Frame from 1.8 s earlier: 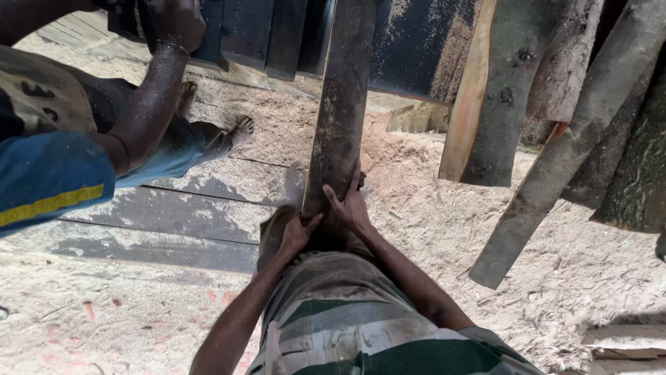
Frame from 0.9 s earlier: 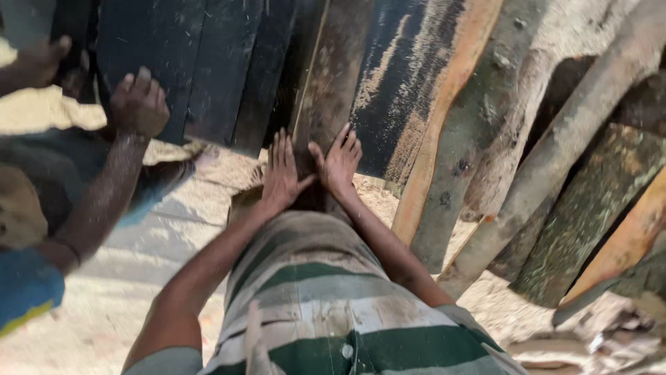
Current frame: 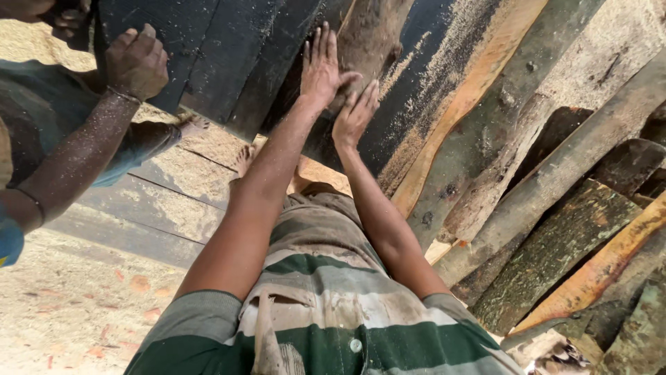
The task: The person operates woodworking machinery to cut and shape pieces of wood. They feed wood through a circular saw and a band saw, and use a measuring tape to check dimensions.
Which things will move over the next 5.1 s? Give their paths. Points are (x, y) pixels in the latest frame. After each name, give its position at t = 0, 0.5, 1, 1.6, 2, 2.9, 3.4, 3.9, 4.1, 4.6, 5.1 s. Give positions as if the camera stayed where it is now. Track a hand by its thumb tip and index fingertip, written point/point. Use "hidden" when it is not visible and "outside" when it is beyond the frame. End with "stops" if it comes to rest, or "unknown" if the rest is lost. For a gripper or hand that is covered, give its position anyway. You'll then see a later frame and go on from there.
dark bark-covered plank: (369, 44) (354, 23) outside outside (291, 182) (198, 255) (279, 224) (310, 142) (326, 111) (329, 87) (337, 34)
left hand: (357, 83)/(327, 35) (239, 207)/(223, 192) (177, 275)/(174, 284) (133, 247)/(114, 227) (225, 291)/(229, 273) outside (215, 372)/(213, 346) (258, 282)/(248, 267) (263, 277)/(245, 229) (267, 209)/(279, 185) (283, 186)/(287, 171)
right hand: (354, 97)/(375, 84) (371, 28)/(392, 16) (394, 51)/(429, 49) (308, 253)/(337, 247) (238, 284)/(269, 269) (163, 324)/(199, 293) (250, 310)/(282, 278) (267, 265)/(304, 234) (283, 220)/(323, 191) (322, 161)/(348, 135) (346, 155)/(348, 123)

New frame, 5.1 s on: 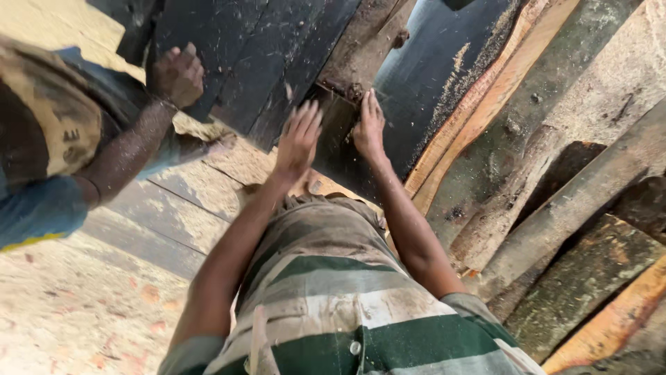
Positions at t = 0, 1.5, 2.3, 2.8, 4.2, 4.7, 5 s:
dark bark-covered plank: (364, 44) (351, 105) (301, 118) (342, 151) (396, 161) (410, 179) (418, 169)
thin wood strip: (470, 102) (470, 102) (470, 102) (428, 154) (282, 88) (291, 169) (349, 132)
left hand: (311, 130)/(316, 115) (243, 174)/(247, 170) (234, 184)/(226, 189) (266, 205)/(256, 204) (236, 142)/(238, 157) (225, 227)/(216, 234) (299, 193)/(292, 199)
right hand: (366, 123)/(369, 92) (304, 161)/(335, 146) (375, 137)/(399, 140) (404, 182)/(413, 181) (262, 102)/(283, 92) (370, 189)/(402, 190) (405, 197)/(411, 190)

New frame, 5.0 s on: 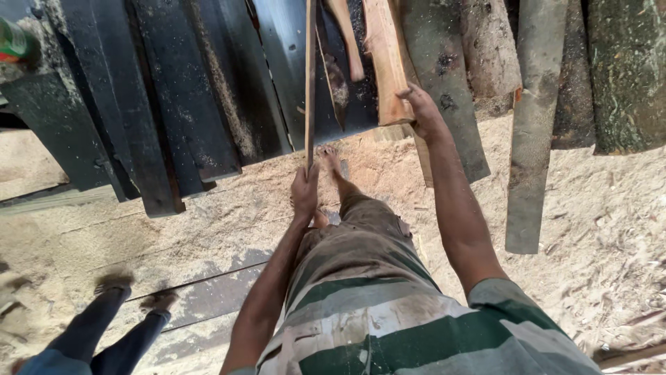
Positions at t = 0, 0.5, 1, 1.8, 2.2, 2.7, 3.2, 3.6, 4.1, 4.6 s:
dark bark-covered plank: (387, 60) (393, 31) (337, 60) (264, 158) (260, 142) (252, 103) (250, 91) (243, 59) hidden hidden
thin wood strip: (310, 89) (335, 33) (372, 50) stops
left hand: (315, 166)/(317, 175) (367, 78)/(325, 69) (342, 124)/(335, 109) (288, 249)/(292, 240) (278, 219)/(290, 221) (267, 151)/(278, 168) (248, 226)/(260, 234) (249, 292)/(263, 301) (282, 274)/(283, 274) (298, 273)/(296, 279)
right hand: (397, 92)/(401, 81) (402, 65)/(407, 56) (348, 118)/(360, 94) (297, 269)/(293, 221) (287, 246)/(279, 189) (287, 188)/(269, 141) (267, 150)/(261, 104) (249, 83)/(252, 46) (207, 70)/(194, 44) (312, 154)/(304, 134)

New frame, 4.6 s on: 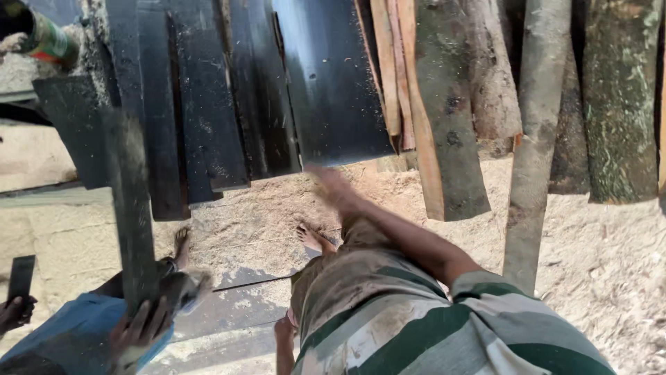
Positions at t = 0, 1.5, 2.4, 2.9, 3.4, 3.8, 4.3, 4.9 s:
bundle of wood offcuts: hidden (346, 75) (385, 237) (537, 369) hidden hidden hidden hidden
thick slab with grey-green bark and orange cut face: (445, 109) (445, 109) (445, 109) (445, 109) (445, 109) (445, 109) (445, 109) (444, 150)
left hand: (299, 305)/(297, 310) (329, 98)/(320, 100) (345, 338)/(341, 293) outside/(488, 368) (364, 309)/(358, 295) (377, 299)/(369, 283) (354, 305)/(342, 293) (380, 294)/(365, 279)
right hand: (314, 190)/(306, 170) (346, 105)/(370, 84) (311, 316)/(332, 296) outside/(518, 346) (524, 276)/(514, 266) (441, 282)/(436, 273) (522, 233)/(529, 219) (488, 234)/(459, 238)

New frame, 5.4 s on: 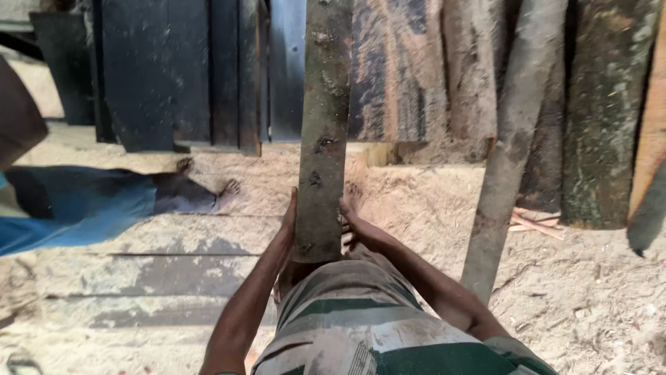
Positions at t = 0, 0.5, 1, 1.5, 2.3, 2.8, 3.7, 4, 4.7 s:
thick slab with grey-green bark and orange cut face: (325, 130) (363, 126) (347, 131) (361, 141) (325, 181) (319, 215) (332, 214) (352, 208) (361, 171)
left hand: (293, 189)/(327, 196) (335, 174)/(358, 183) (303, 196)/(321, 197) (356, 207)/(357, 202) (314, 249)/(318, 244) (327, 328)/(319, 314) (342, 333)/(338, 321) (365, 328)/(354, 314) (381, 276)/(370, 269)
right hand: (343, 204)/(334, 220) (337, 235)/(389, 190) (375, 206)/(368, 200) (391, 198)/(379, 202) (349, 246)/(340, 246) (357, 317)/(356, 306) (383, 314)/(378, 311) (402, 309)/(392, 307) (413, 261)/(400, 266)

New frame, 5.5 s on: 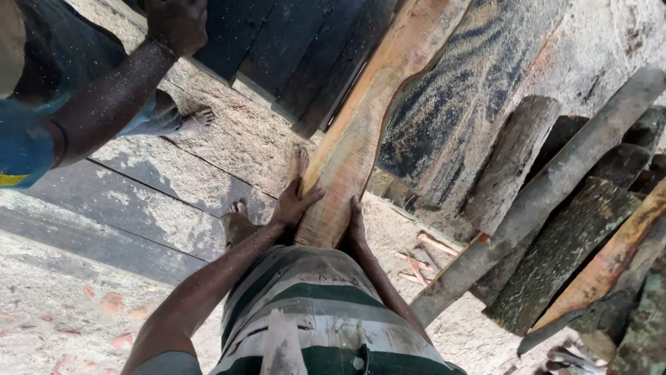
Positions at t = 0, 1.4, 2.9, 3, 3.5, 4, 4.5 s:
thick slab with grey-green bark and orange cut face: (369, 115) (389, 105) (414, 94) (416, 93) (429, 91) hidden hidden
dark wooden guide board: (346, 68) (346, 68) (346, 68) (346, 68) (346, 68) (346, 68) (293, 40)
left hand: (323, 193)/(309, 180) (361, 141)/(345, 122) (299, 101)/(279, 85) (300, 102)/(280, 86) (302, 100)/(284, 85) (264, 135)/(241, 131) (237, 93)/(235, 95)
right hand: (356, 198)/(334, 195) (407, 136)/(408, 128) (444, 92)/(443, 95) (446, 90)/(445, 91) (466, 76)/(458, 74) (431, 101)/(429, 102) (288, 70)/(311, 65)

